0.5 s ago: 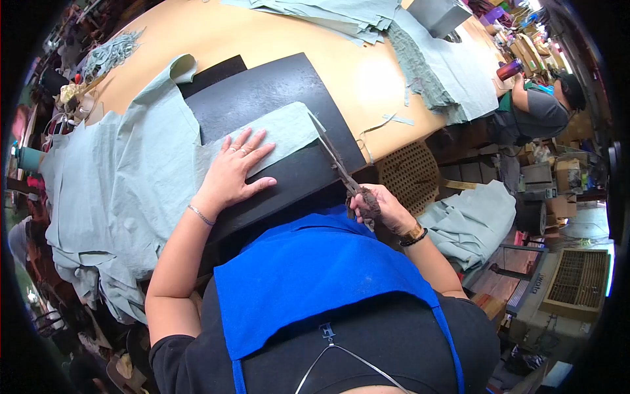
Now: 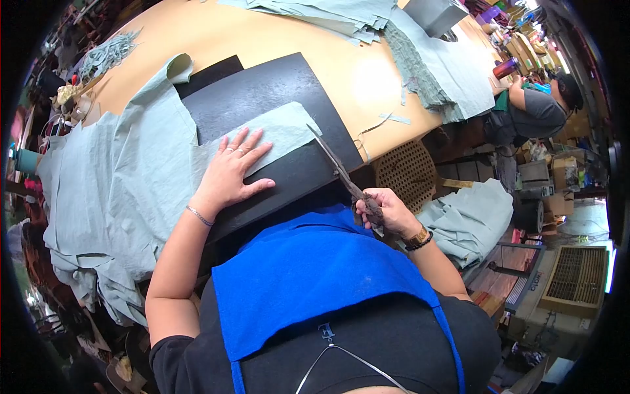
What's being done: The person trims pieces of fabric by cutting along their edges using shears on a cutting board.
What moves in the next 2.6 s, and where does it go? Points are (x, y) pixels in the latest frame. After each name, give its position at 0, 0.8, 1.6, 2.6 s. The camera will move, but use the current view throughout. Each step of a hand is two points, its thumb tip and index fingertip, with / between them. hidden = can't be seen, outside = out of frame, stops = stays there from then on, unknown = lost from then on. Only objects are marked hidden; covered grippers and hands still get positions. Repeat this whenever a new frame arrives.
large metal shears: (348, 183) (344, 174) (345, 170) (356, 167)
pale green fabric piece with a long strip: (179, 163) (179, 163) (187, 170) (186, 100)
right hand: (359, 204)/(357, 211) (350, 191)/(347, 198) (352, 187)/(348, 194) (371, 193)/(370, 200)

